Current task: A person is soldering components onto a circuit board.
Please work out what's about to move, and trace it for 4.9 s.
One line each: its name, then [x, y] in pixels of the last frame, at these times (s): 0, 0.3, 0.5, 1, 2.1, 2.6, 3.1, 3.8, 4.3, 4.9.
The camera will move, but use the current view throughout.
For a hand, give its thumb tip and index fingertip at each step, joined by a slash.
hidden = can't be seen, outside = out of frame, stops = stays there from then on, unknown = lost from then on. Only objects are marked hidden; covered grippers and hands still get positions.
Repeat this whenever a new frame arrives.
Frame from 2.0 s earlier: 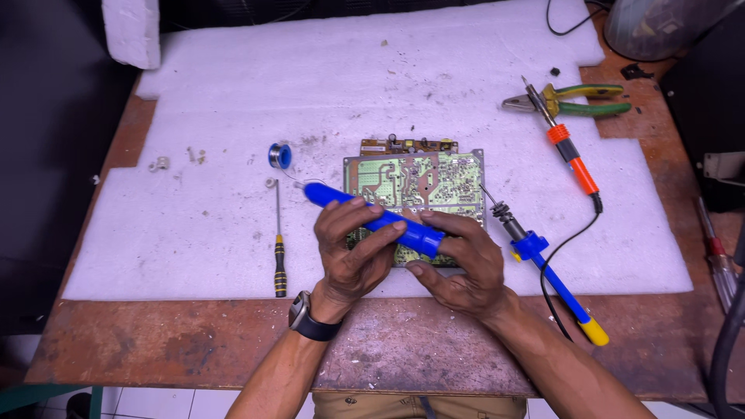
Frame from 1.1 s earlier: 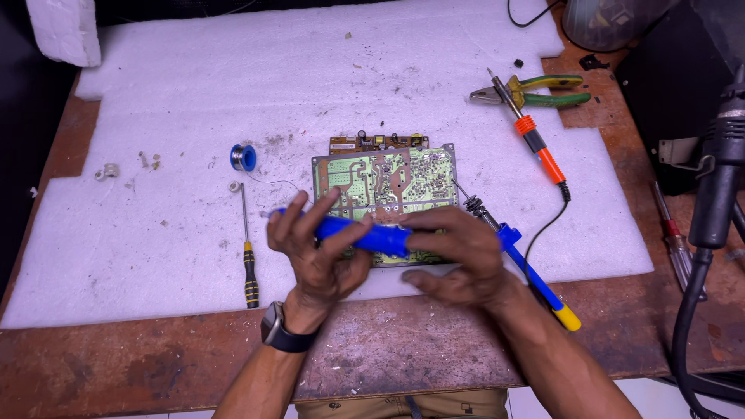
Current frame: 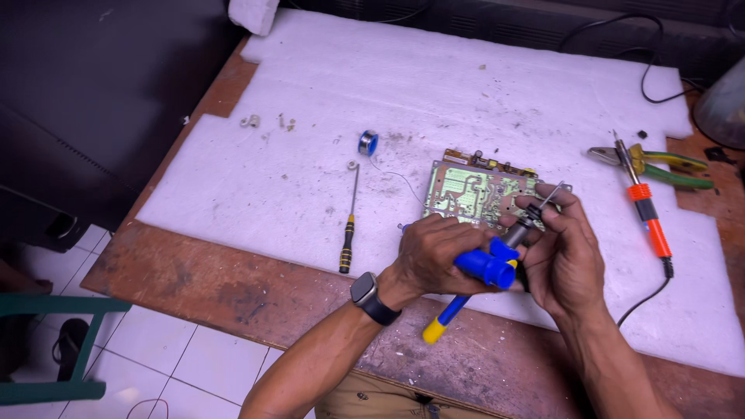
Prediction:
blue desoldering pump barrel: [468, 261] [466, 251] [470, 257] [472, 260] [462, 263] [465, 266] [454, 221] [451, 185] [456, 188] [469, 174]
blue and yellow pump plunger: [484, 270] [478, 256] [481, 255] [480, 265] [482, 276] [483, 290] [632, 284] [596, 305] [580, 313] [561, 325]
left hand: [515, 287]/[487, 247] [511, 280]/[499, 224] [499, 269]/[504, 231] [497, 284]/[504, 238] [496, 283]/[497, 242] [504, 298]/[500, 252] [481, 236]/[475, 201] [473, 203]/[456, 171] [478, 206]/[465, 176] [495, 229]/[485, 183]
right hand: [544, 215]/[540, 192] [549, 219]/[555, 192] [566, 214]/[560, 211] [579, 219]/[563, 208] [565, 227]/[583, 195] [508, 252]/[504, 232] [554, 237]/[560, 219] [519, 253]/[535, 240] [510, 259]/[524, 245] [494, 267]/[509, 248]

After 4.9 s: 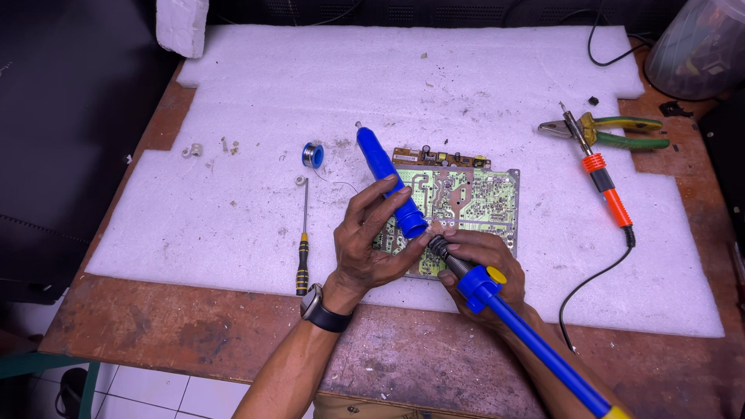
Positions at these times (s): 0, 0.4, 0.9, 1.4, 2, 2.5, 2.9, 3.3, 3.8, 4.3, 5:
blue desoldering pump barrel: [390, 183] [386, 172] [414, 184] [450, 219] [437, 220] [446, 226] [449, 219] [490, 216] [487, 218] [494, 216] [487, 219]
blue and yellow pump plunger: [512, 322] [519, 320] [566, 286] [601, 209] [617, 194] [617, 193] [614, 200] [650, 198] [653, 208] [657, 202] [646, 200]
left hand: [428, 236]/[406, 191] [402, 230]/[399, 195] [402, 224]/[397, 198] [383, 223]/[408, 198] [374, 209]/[402, 203] [375, 227]/[406, 212] [370, 217]/[390, 195] [432, 310]/[429, 266] [450, 304]/[445, 263] [455, 310]/[451, 272] [459, 318]/[461, 281]
right hand: [438, 272]/[451, 250] [442, 271]/[454, 247] [472, 253]/[477, 242] [528, 218]/[534, 210] [539, 202]/[544, 200] [532, 201]/[539, 203] [536, 206]/[537, 205] [562, 194]/[558, 190] [564, 198]/[558, 192] [567, 194]/[562, 189] [557, 196]/[552, 196]

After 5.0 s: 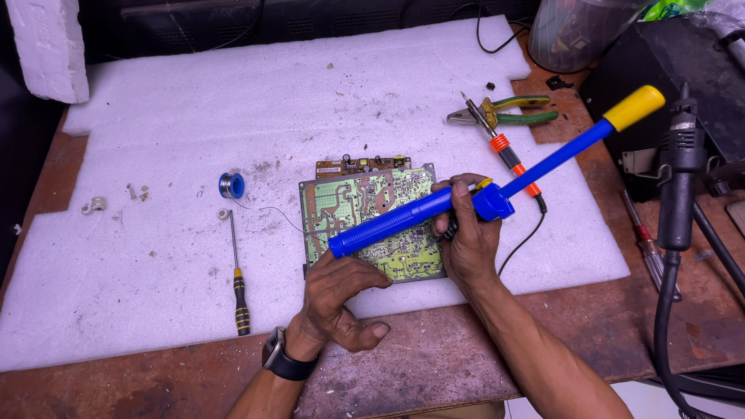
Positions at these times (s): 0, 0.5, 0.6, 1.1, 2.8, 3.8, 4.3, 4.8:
blue desoldering pump barrel: [398, 220] [394, 234] [402, 228] [481, 200] [293, 250] [205, 219] stops
blue and yellow pump plunger: [531, 175] [482, 157] [474, 151] [490, 136] [455, 165] stops
clear plastic tub of parts: [573, 30] [573, 30] [573, 30] [573, 30] [573, 30] outside outside [347, 50]
blue-covered receipt book: hidden outside outside outside hidden outside outside [389, 33]
left hand: [387, 324]/[386, 286] [341, 322]/[374, 280] [320, 307]/[362, 272] [386, 317]/[421, 250] [369, 317]/[293, 236] [337, 318]/[256, 229] [312, 346]/[265, 263] [318, 297]/[305, 224]
right hand: [459, 184]/[456, 185] [432, 189]/[434, 179] [429, 192]/[430, 181] [482, 165]/[497, 148] outside [596, 2]/[582, 15] outside [390, 91]/[379, 110]

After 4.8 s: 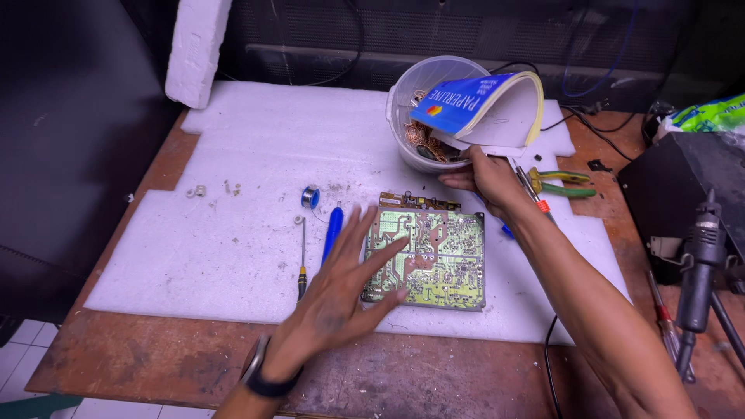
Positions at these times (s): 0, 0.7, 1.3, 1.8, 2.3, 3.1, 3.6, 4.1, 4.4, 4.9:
clear plastic tub of parts: [440, 114] [435, 123] [445, 140] [449, 148] stops
blue-covered receipt book: [480, 109] [463, 129] [389, 110] [374, 116] [339, 110] [354, 108] [361, 108] stops
small grey electronic component: hidden hidden hidden hidden hidden [436, 110] [443, 117] [452, 125] [458, 149] [454, 183]
left hand: [404, 295]/[409, 238] [454, 190]/[436, 116] [399, 150]/[397, 151] [380, 143]/[371, 137] [359, 150]/[355, 146] [367, 155]/[361, 149] [375, 156]/[369, 150] stops
right hand: [470, 151]/[454, 163] [463, 159]/[508, 121] [413, 227]/[412, 177] [422, 220]/[419, 191] [419, 211]/[414, 177] [429, 143]/[425, 121] [436, 138]/[429, 122] [458, 131]/[449, 119] [464, 152]/[453, 137] [458, 189]/[454, 176]

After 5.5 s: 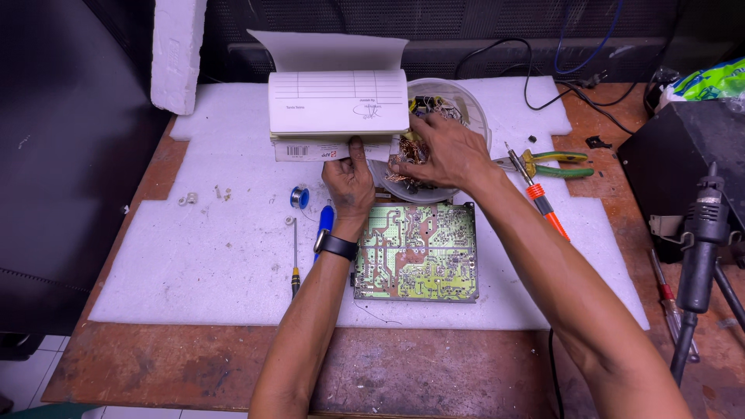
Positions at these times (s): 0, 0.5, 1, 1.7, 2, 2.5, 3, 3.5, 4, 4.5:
blue-covered receipt book: [336, 101] [339, 103] [325, 117] [331, 113] [324, 111] [335, 114] [337, 115] stops
tangle of copper wire: [410, 151] [416, 164] [416, 162] [422, 143] [414, 140] [424, 107] [422, 140] [425, 145] [428, 150] [437, 147]
green-handled tool: hidden hidden hidden hidden hidden [442, 135] [450, 160] [458, 185] [425, 181] hidden
left hand: [357, 148]/[348, 140] [347, 136]/[346, 138] [353, 136]/[372, 143] [394, 138]/[367, 130] [386, 140]/[362, 133] [386, 143]/[360, 133] [397, 143]/[369, 133] [398, 143]/[373, 132] [402, 141]/[382, 131] [403, 142]/[382, 130]
right hand: [398, 168]/[408, 120] [418, 157]/[427, 142] [420, 162]/[405, 144] [410, 161]/[406, 140] [418, 176]/[403, 133] [453, 120]/[437, 96] [436, 176]/[422, 164] [445, 142]/[418, 128] [442, 199]/[440, 179] [442, 183]/[402, 160]

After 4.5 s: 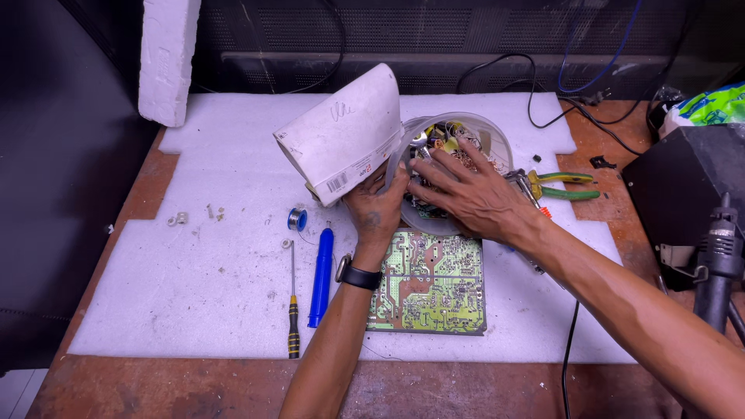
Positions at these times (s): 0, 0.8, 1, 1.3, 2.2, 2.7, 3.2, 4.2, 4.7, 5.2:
tangle of copper wire: [445, 179] [460, 175] hidden hidden hidden [444, 195] [445, 198] [466, 179] [462, 180] [452, 185]
green-handled tool: hidden hidden hidden hidden [461, 220] [461, 220] [444, 219] [436, 228] stops
left hand: [407, 168]/[386, 155] [407, 167]/[390, 156] [412, 164]/[392, 155] [417, 162]/[400, 155] [407, 159]/[374, 139] [408, 161]/[374, 137] [408, 161]/[373, 138] [407, 162]/[372, 139] [403, 160]/[371, 138] [391, 157]/[362, 137]
right hand: [447, 211]/[406, 187] [451, 209]/[451, 192] [436, 207]/[445, 190] [419, 198]/[413, 155] [434, 167]/[444, 145] [436, 163]/[445, 142] [439, 221]/[448, 179] [420, 211]/[426, 178] [447, 248]/[425, 182] [451, 247]/[437, 195]

